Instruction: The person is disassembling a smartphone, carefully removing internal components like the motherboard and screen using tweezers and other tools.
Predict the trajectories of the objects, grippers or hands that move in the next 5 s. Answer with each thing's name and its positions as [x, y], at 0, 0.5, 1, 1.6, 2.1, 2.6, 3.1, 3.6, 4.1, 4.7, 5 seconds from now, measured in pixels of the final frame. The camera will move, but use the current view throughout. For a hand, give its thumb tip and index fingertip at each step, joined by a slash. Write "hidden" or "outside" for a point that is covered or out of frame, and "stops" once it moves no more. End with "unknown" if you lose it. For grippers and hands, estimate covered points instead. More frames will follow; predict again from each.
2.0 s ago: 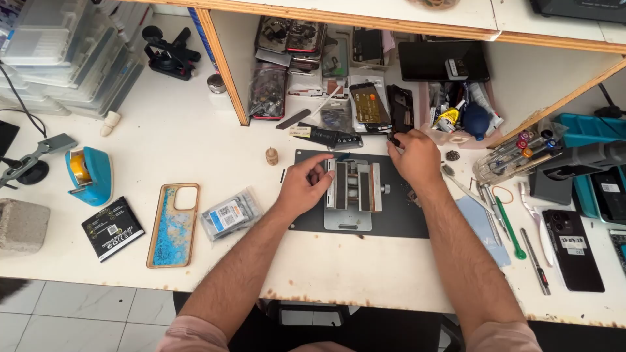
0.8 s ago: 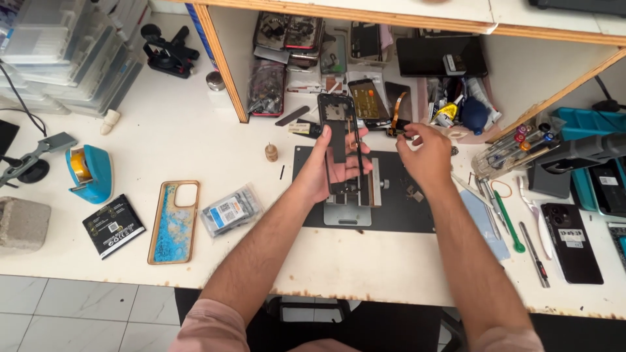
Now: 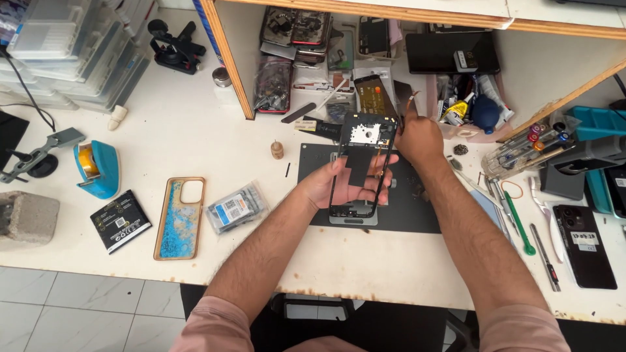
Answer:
black phone midframe: [361, 164] [360, 162] [356, 152] stops
black phone screen panel: [404, 103] [410, 94] [442, 98] [425, 117] [420, 120] stops
left hand: [338, 160]/[393, 159] [337, 161]/[390, 159] [332, 132]/[385, 144] [333, 133]/[380, 136] [328, 129]/[382, 137] [330, 130]/[384, 137] stops
right hand: [400, 130]/[412, 121] [416, 120]/[418, 109] [434, 135]/[437, 127] [419, 152]/[423, 143] stops

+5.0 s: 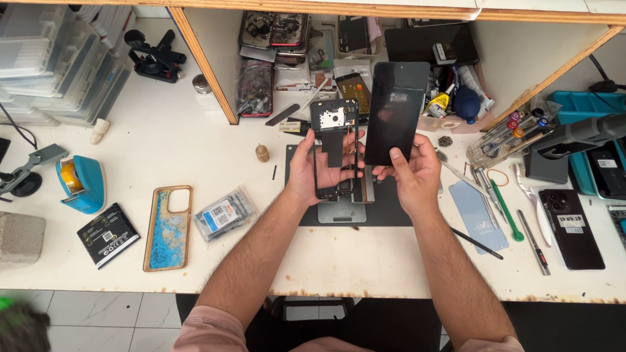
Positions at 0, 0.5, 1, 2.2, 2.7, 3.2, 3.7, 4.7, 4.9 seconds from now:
black phone midframe: [335, 149] [335, 149] [336, 150] [351, 147] [355, 143] [357, 142] [326, 138] [397, 110] [392, 113]
black phone screen panel: [396, 114] [422, 89] [391, 96] [392, 113] [392, 113] [392, 113] [392, 113] [392, 113] hidden
left hand: [310, 131]/[362, 135] [310, 130]/[362, 134] [310, 136]/[362, 135] [340, 140]/[354, 133] [336, 141]/[341, 131] [332, 151]/[340, 137] [318, 146]/[327, 132] [332, 153]/[334, 150] [333, 159]/[334, 150]
right hand: [395, 149]/[399, 138] [429, 118]/[435, 112] [401, 123]/[400, 111] [372, 165]/[368, 157] [376, 163]/[372, 155] [377, 162]/[372, 154] [426, 144]/[418, 135] [422, 133]/[416, 129] [417, 135]/[412, 132]

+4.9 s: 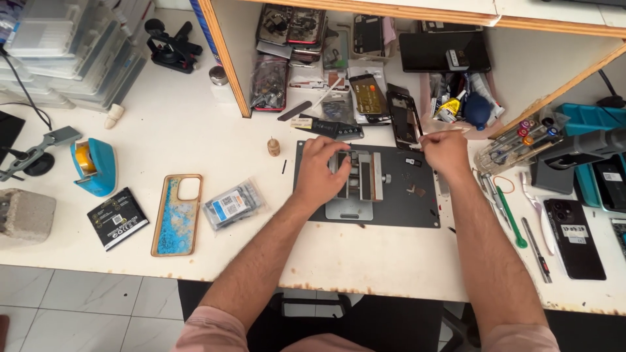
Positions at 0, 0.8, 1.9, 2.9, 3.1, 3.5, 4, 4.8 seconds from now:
red phone housing: [305, 26] [305, 26] [303, 30] [304, 32] [305, 32] [305, 32] [304, 33] [338, 59]
left hand: [345, 158]/[347, 149] [342, 160]/[346, 149] [336, 158]/[341, 148] [336, 159]/[341, 150] [336, 159]/[341, 151] [337, 157]/[340, 151] [336, 159]/[341, 150] [325, 140]/[328, 138]
right hand: [427, 140]/[422, 137] [354, 84]/[352, 78] [311, 38]/[320, 43] [318, 34]/[323, 33] [316, 39]/[325, 37] [321, 38]/[324, 35] [318, 31]/[319, 25] [364, 79]/[362, 77]

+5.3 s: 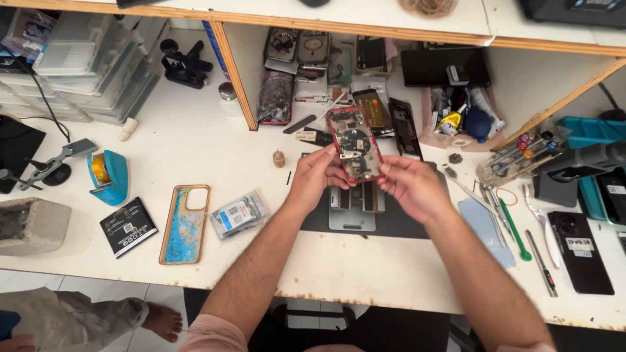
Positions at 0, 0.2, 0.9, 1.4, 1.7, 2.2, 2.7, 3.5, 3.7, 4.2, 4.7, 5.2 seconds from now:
red phone housing: [354, 145] [355, 147] [354, 158] [354, 179] [355, 184] stops
black tweezers: hidden [493, 266] [493, 266] [460, 246] [468, 243] [413, 201] [382, 196] [389, 179] [392, 177] [396, 175] [449, 152] [396, 178]
small black and silver phone module: hidden hidden hidden hidden hidden hidden hidden [363, 183] [365, 183] [364, 170] stops
left hand: [334, 150]/[344, 143] [338, 153]/[344, 143] [337, 158]/[345, 151] [341, 179]/[353, 182] [340, 182]/[352, 190] [340, 184]/[336, 175] [340, 186]/[339, 178] [357, 182]/[358, 176] [360, 185]/[361, 182] [355, 176]/[360, 171] [354, 174]/[355, 167] [357, 172]/[358, 163]
right hand: [384, 168]/[378, 160] [377, 177]/[375, 166] [417, 175]/[420, 159] [472, 257]/[462, 237] [473, 252]/[482, 257] [418, 201]/[403, 191] [369, 199]/[366, 181] [371, 196]/[372, 188] [371, 191]/[372, 183] [371, 181]/[373, 172] [430, 147]/[425, 143] [373, 180]/[373, 167]

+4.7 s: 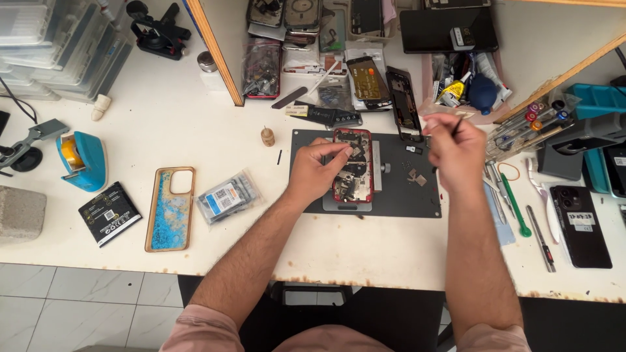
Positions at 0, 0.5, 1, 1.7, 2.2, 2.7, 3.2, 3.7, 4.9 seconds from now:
red phone housing: [353, 166] [353, 166] [353, 166] [353, 165] [354, 166] [354, 163] [354, 159] [336, 146] [344, 155]
black tweezers: [456, 127] [395, 158] [403, 153] [407, 152] [389, 161] [393, 162] [414, 149] [438, 139] [487, 201]
small black and silver phone module: [359, 148] [359, 148] [367, 146] [375, 149] [363, 163] [364, 159] [380, 149] [399, 134] [457, 203]
left hand: [348, 152]/[350, 145] [351, 151]/[352, 140] [337, 160]/[349, 146] [328, 145]/[324, 142] [335, 132]/[335, 130] [338, 125]/[340, 129] [337, 125]/[340, 125] [310, 114]/[314, 113] [322, 121]/[327, 129]
right hand: [432, 121]/[426, 116] [370, 159]/[369, 145] [379, 151]/[377, 138] [386, 155]/[383, 145] [372, 161]/[366, 154] [376, 160]/[371, 152] [393, 149]/[391, 140] [411, 136]/[411, 126] [471, 202]/[463, 204]

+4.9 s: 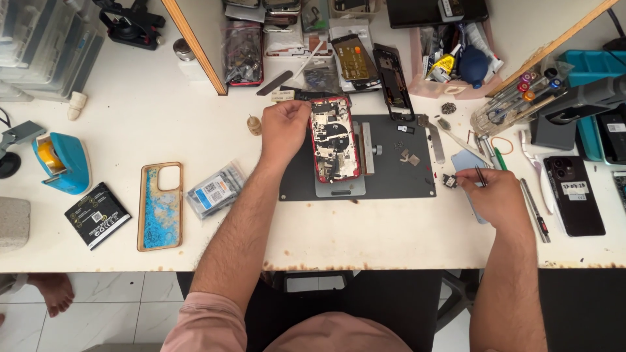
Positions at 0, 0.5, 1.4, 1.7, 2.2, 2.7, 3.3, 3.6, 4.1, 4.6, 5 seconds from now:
black tweezers: [480, 177] [473, 174] [364, 157] [361, 156] [358, 147] [360, 145] [397, 124] [411, 128] stops
phone circuit board with flex cable: hidden hidden [343, 166] [343, 164] [346, 160] [346, 159] [362, 133] [378, 120] stops
right hand: [464, 179]/[457, 181] [460, 177]/[454, 177] [345, 173]/[345, 152] [340, 174]/[344, 153] [340, 174]/[346, 154] [346, 175]/[349, 156] [365, 139]/[374, 124] [384, 124]/[393, 112] stops

